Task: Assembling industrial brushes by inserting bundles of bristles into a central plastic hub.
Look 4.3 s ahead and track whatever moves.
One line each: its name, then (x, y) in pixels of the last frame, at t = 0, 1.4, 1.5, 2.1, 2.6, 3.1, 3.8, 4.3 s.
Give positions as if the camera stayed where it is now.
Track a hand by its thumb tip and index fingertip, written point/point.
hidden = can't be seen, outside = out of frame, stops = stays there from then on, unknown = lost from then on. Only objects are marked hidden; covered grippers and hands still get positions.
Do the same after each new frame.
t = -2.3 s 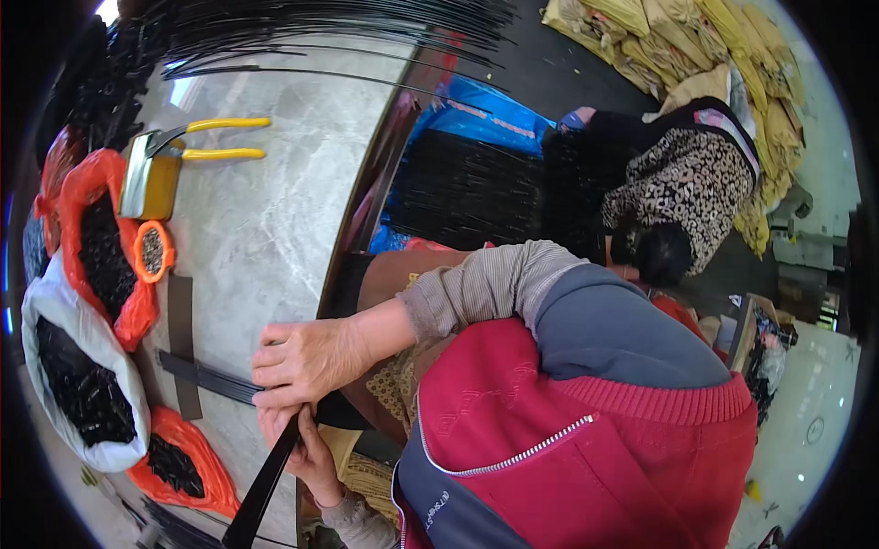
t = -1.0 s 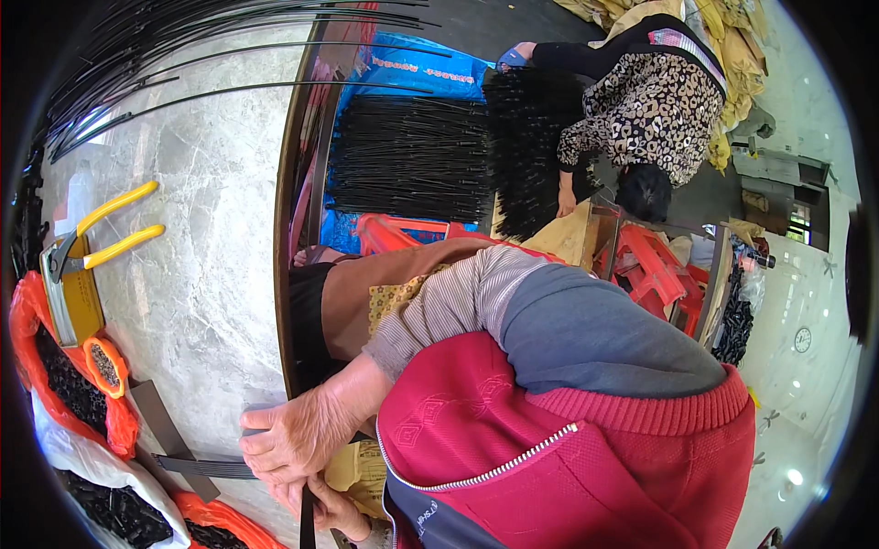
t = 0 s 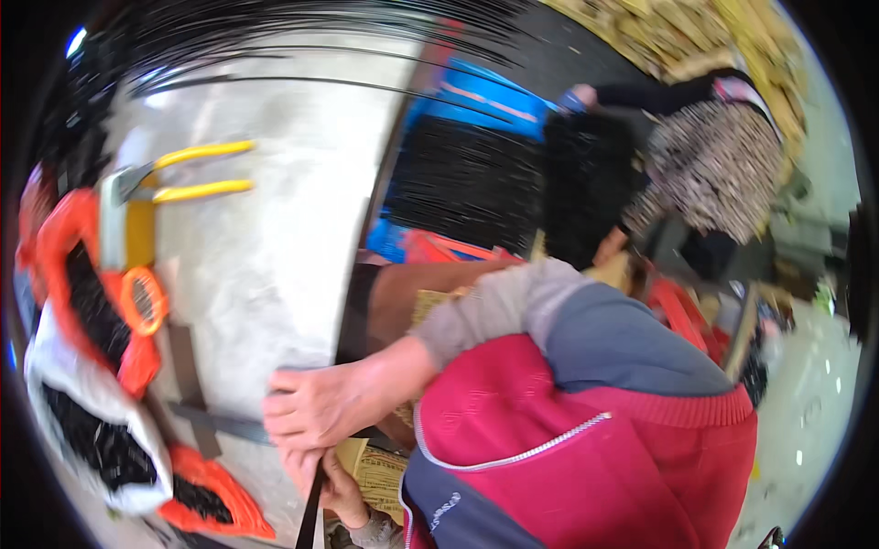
bundle of thin black rods: (266, 434) (286, 417) (288, 416) (277, 433) (283, 427) stops
right hand: (313, 446)/(297, 433) (135, 192)/(132, 189) (135, 194)/(130, 191) (101, 364)/(99, 348) (136, 402)/(128, 392) (110, 411)/(108, 402) (118, 401)/(115, 394) (118, 412)/(119, 407)

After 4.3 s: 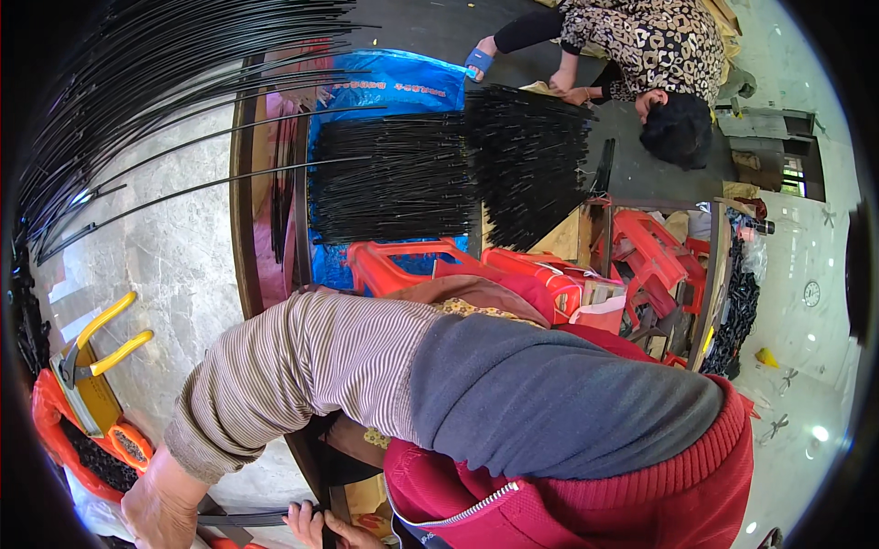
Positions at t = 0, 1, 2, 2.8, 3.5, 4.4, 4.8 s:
bundle of thin black rods: (282, 519) (285, 502) (282, 500) (283, 500) hidden (283, 501) (282, 501)
short silver wire: hidden (185, 519) (180, 498) stops
left hand: (324, 515)/(315, 511) (336, 493)/(324, 499) (336, 500)/(324, 501) (337, 502)/(325, 502) unknown
right hand: outside (173, 502)/(168, 504) (170, 484)/(163, 485) (169, 481)/(163, 482) (169, 482)/(166, 487) stops

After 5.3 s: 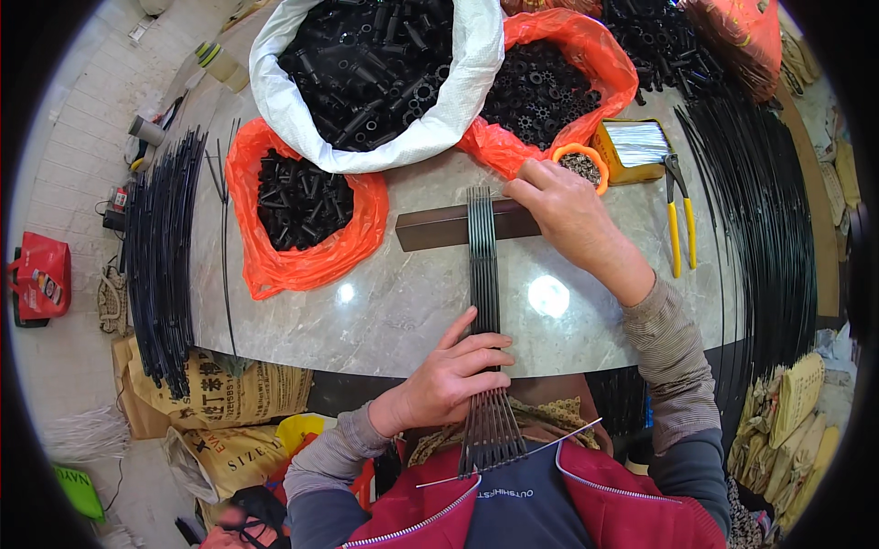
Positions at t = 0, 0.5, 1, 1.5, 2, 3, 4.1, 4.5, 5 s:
bundle of thin black rods: (486, 325) (486, 325) (484, 327) (500, 324) (494, 325) (505, 331) (508, 332) (514, 332) (529, 342)
left hand: (486, 389)/(502, 382) (490, 391)/(504, 383) (481, 392)/(496, 387) (499, 375)/(500, 367) (490, 380)/(492, 378) (502, 381)/(502, 376) (500, 384)/(500, 373) (506, 386)/(504, 372) (517, 390)/(515, 377)
right hand: (534, 203)/(518, 189) (530, 204)/(516, 189) (510, 214)/(502, 203) (486, 189)/(487, 183) (465, 182)/(464, 177) (464, 186)/(460, 180) (463, 185)/(462, 178) (480, 175)/(478, 167) (508, 137)/(508, 125)

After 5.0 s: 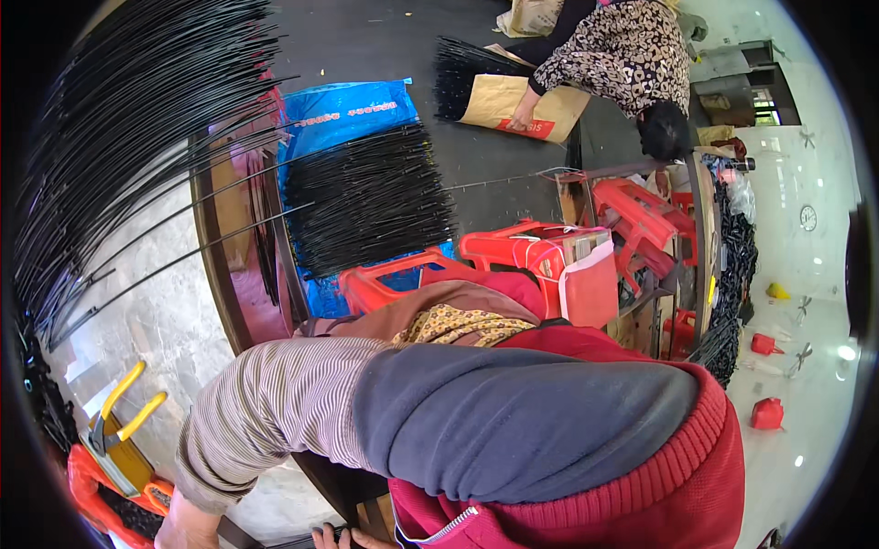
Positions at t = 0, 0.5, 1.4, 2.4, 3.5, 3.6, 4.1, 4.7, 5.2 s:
short silver wire: hidden hidden hidden hidden hidden hidden (114, 468) (183, 548) (216, 542)
left hand: (350, 532)/(341, 531) (362, 519)/(355, 521) stops
right hand: outside (151, 523)/(147, 521) (139, 498)/(134, 498) (107, 455)/(105, 452) (105, 454)/(102, 450) (104, 454)/(101, 450) (105, 457)/(101, 453) (173, 536)/(167, 537) (201, 530)/(199, 529)

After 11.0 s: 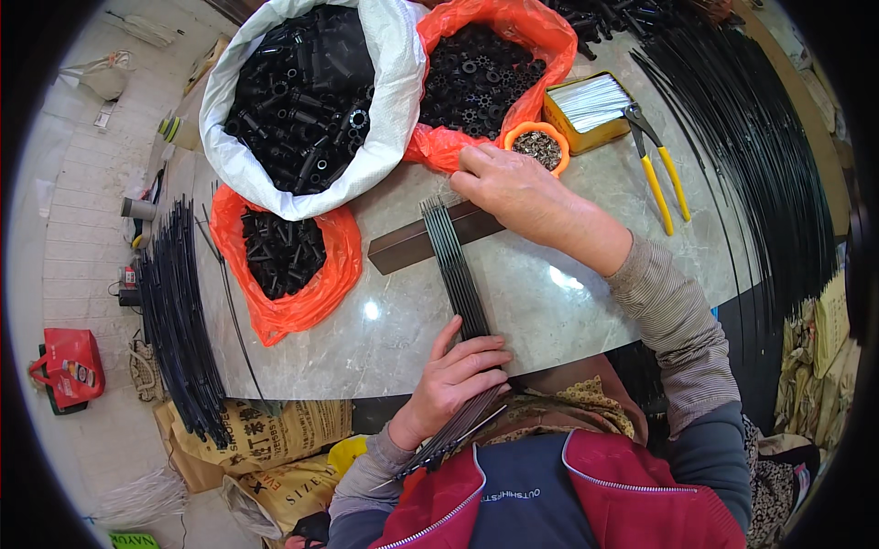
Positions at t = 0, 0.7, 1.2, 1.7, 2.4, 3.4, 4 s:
bundle of thin black rods: hidden hidden (460, 328) (516, 339) (506, 335) (409, 514) (404, 470)
right hand: (480, 193)/(471, 184) (476, 200)/(450, 187) (418, 212)/(421, 206) (393, 216)/(382, 204) (386, 212)/(370, 211) (510, 346)/(497, 335) (570, 447)/(568, 420)

